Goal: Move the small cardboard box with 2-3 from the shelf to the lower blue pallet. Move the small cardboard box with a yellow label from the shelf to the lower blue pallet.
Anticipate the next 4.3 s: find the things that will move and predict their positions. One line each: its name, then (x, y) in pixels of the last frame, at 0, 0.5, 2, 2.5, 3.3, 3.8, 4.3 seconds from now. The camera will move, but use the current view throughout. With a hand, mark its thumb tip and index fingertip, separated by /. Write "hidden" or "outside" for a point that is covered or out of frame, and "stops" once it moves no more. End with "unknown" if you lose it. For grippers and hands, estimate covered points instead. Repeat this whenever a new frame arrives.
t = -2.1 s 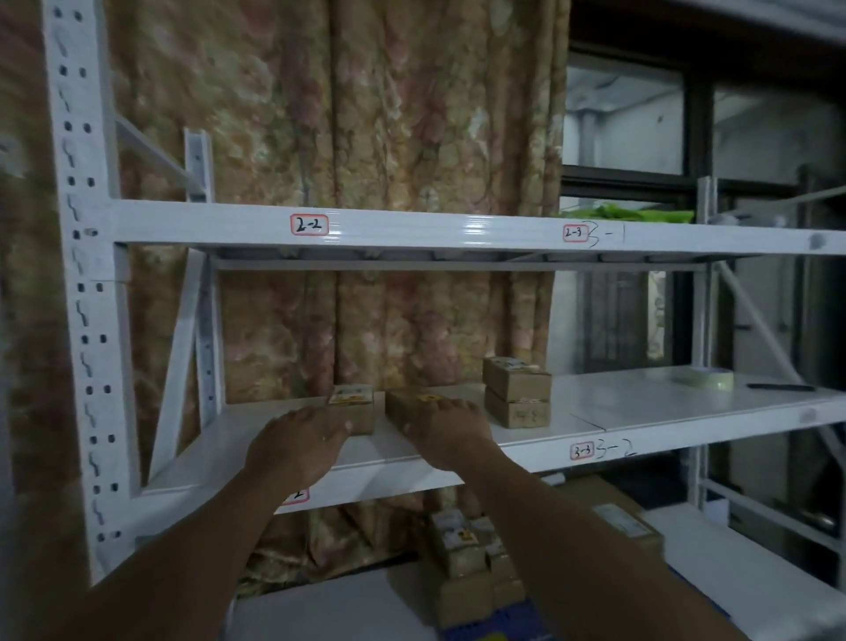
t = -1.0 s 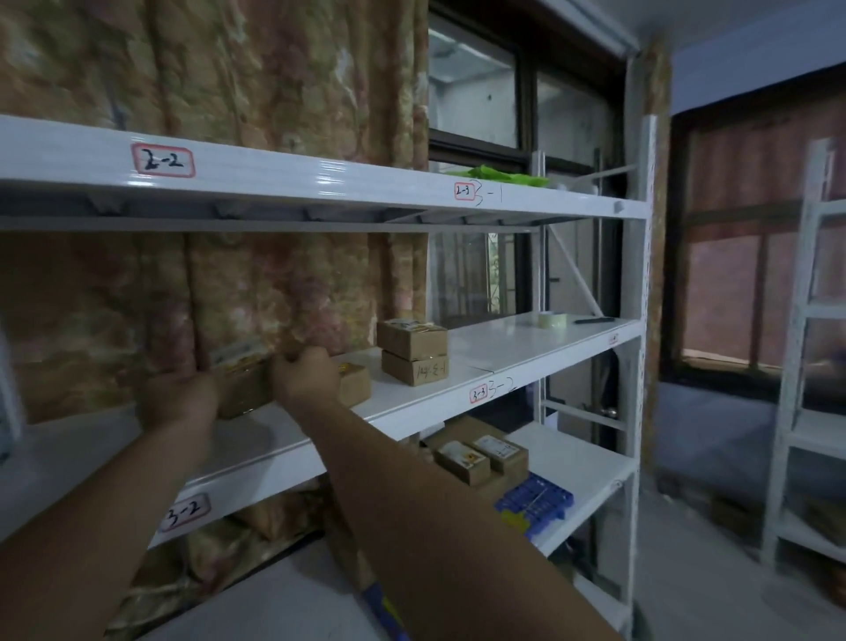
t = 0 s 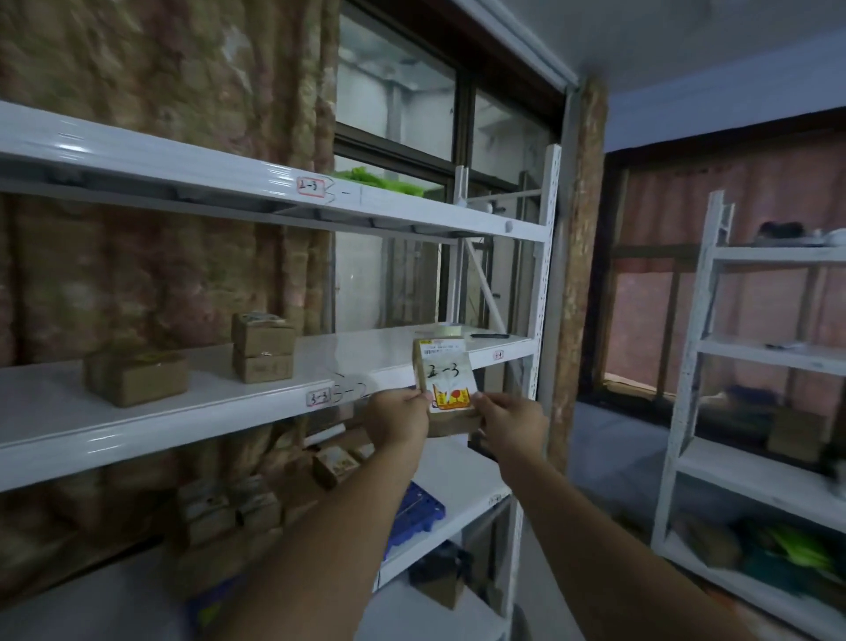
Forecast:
small cardboard box with 2-3 label: (447, 385) (472, 421) (389, 453) (385, 442) stops
left hand: (427, 389)/(422, 392) (460, 421)/(458, 426) (385, 440)/(390, 447) (403, 432)/(390, 445) outside unknown
right hand: (476, 391)/(475, 394) (495, 425)/(495, 428) (404, 432)/(403, 441) unknown

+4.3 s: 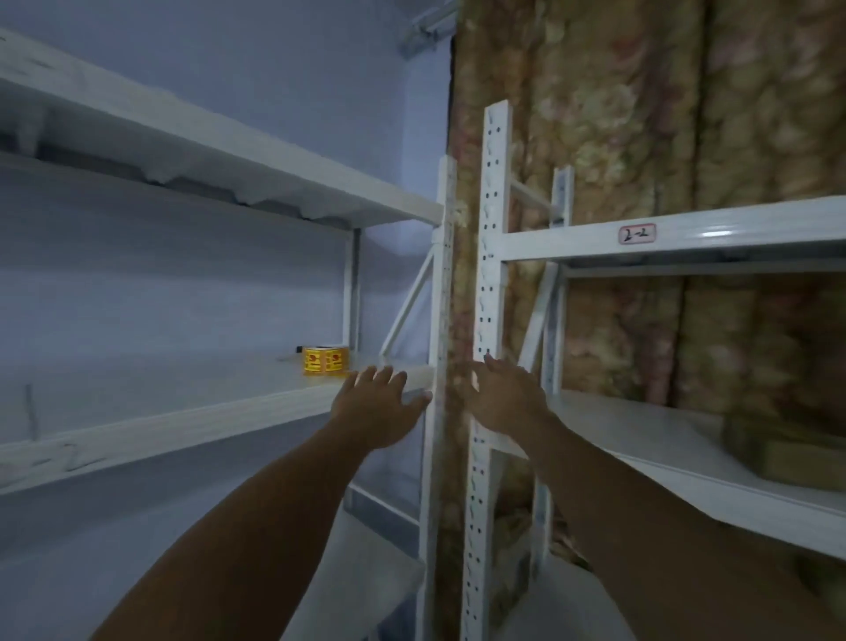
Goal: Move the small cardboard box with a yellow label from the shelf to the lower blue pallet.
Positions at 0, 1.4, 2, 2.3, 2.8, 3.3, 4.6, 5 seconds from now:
small cardboard box with tilted yellow sticker: (791, 452) (682, 414) outside hidden hidden hidden outside outside
left hand: (429, 391)/(405, 374) (634, 403)/(650, 407) outside outside unknown
right hand: (460, 378)/(473, 371) (689, 412)/(697, 416) outside unknown

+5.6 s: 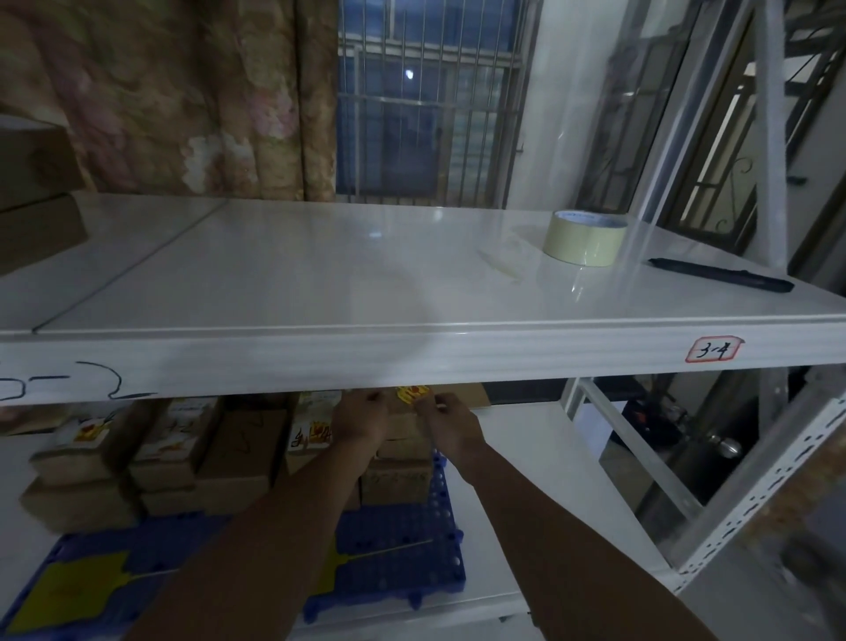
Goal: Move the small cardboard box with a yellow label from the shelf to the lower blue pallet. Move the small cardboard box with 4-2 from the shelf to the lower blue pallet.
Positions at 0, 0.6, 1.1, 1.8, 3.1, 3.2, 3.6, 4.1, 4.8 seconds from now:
small cardboard box with 4-2 label: (36, 161) (36, 161) (36, 161) (36, 161) (36, 161) (36, 161) (36, 161) (23, 164) outside
left hand: (379, 392)/(392, 407) (356, 388)/(369, 395) outside unknown
right hand: (422, 391)/(426, 399) (419, 399)/(424, 422) outside/(67, 452) unknown

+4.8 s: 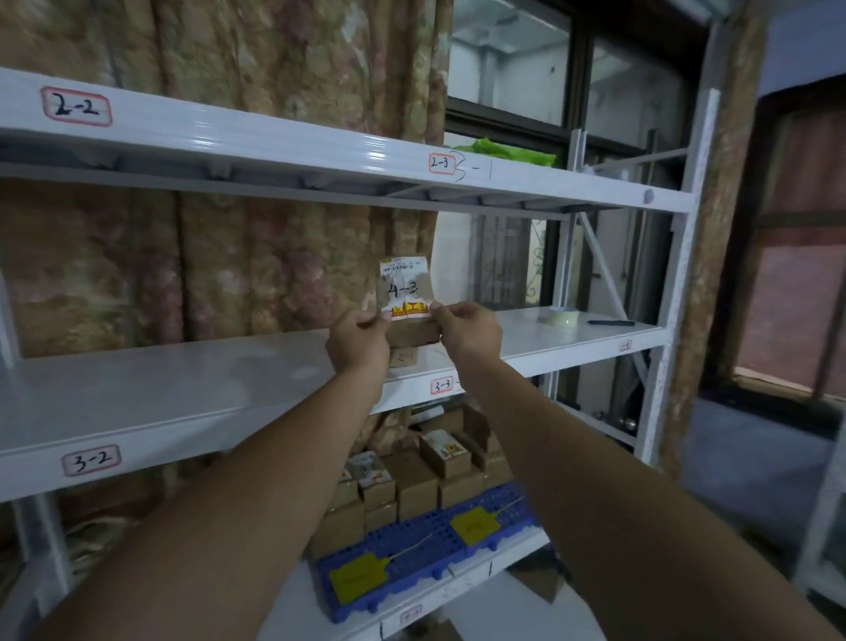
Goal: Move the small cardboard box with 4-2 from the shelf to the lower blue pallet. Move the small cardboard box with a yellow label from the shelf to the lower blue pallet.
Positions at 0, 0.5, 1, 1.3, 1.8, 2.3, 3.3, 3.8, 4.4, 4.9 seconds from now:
small cardboard box with 4-2 label: (408, 300) (585, 340) (655, 413) (604, 430) (520, 404) (450, 424) (445, 439) (444, 432) stops
left hand: (385, 309)/(383, 316) (570, 354)/(565, 359) (653, 413)/(645, 419) (605, 430)/(595, 433) (519, 402)/(519, 408) (454, 410)/(458, 413) (447, 431)/(443, 435) (450, 427)/(438, 442) (301, 543)/(227, 586) unknown
right hand: (437, 300)/(440, 312) (630, 346)/(628, 358) (709, 414)/(709, 422) (644, 428)/(646, 435) (548, 391)/(546, 401) (482, 402)/(479, 410) (473, 427)/(475, 431) (464, 421)/(462, 425) (327, 515)/(301, 500) unknown

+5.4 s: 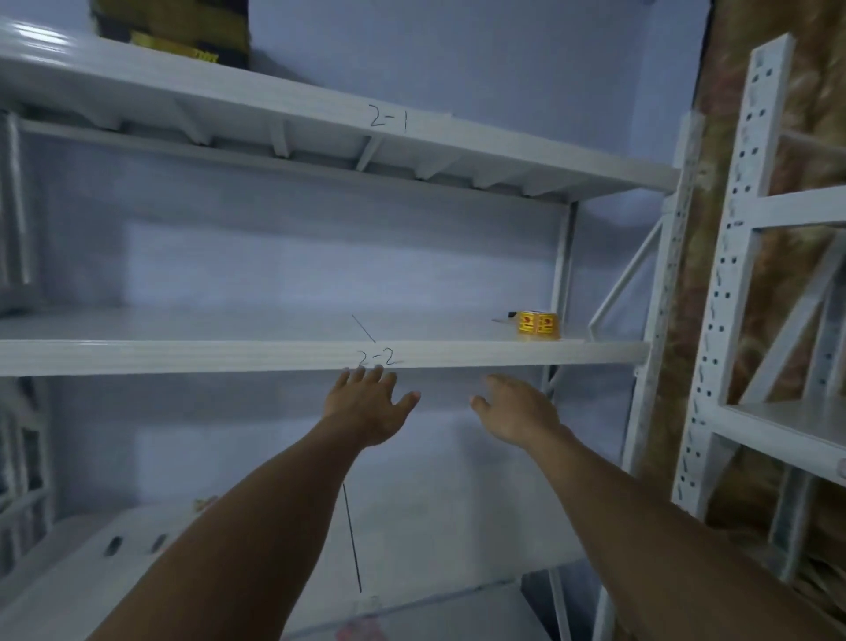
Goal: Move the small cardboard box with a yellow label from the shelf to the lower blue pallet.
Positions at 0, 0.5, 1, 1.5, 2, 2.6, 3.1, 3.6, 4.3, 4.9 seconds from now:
left hand: (416, 392)/(393, 371) (495, 347)/(481, 333) outside outside outside outside unknown
right hand: (475, 393)/(489, 372) (517, 344)/(529, 328) outside unknown

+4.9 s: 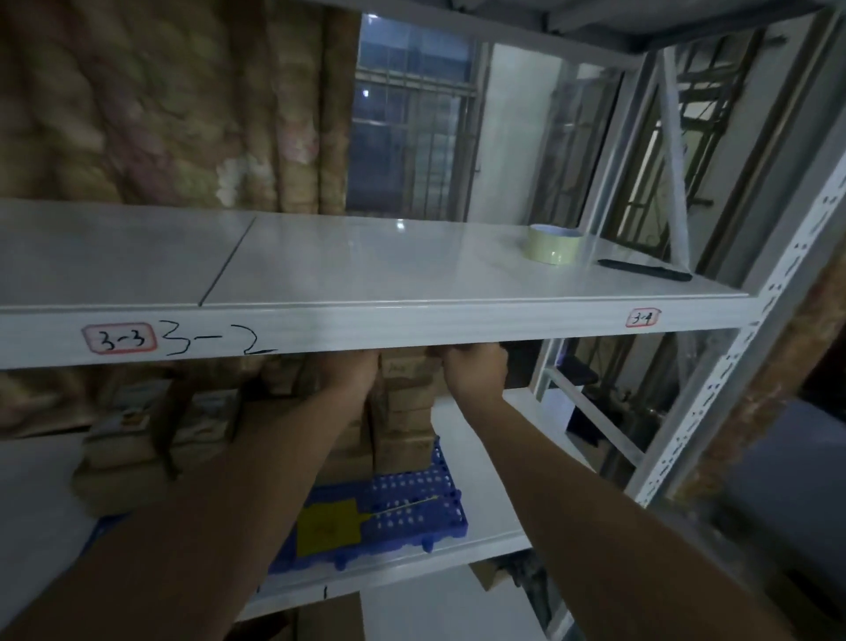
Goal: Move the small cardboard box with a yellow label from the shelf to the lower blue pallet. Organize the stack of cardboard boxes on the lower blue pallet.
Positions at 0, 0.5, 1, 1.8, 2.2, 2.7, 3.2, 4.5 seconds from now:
small cardboard box with square yellow sticker and handwriting: (407, 363) (369, 377) (336, 389) (336, 384) (338, 375) (340, 365) stops

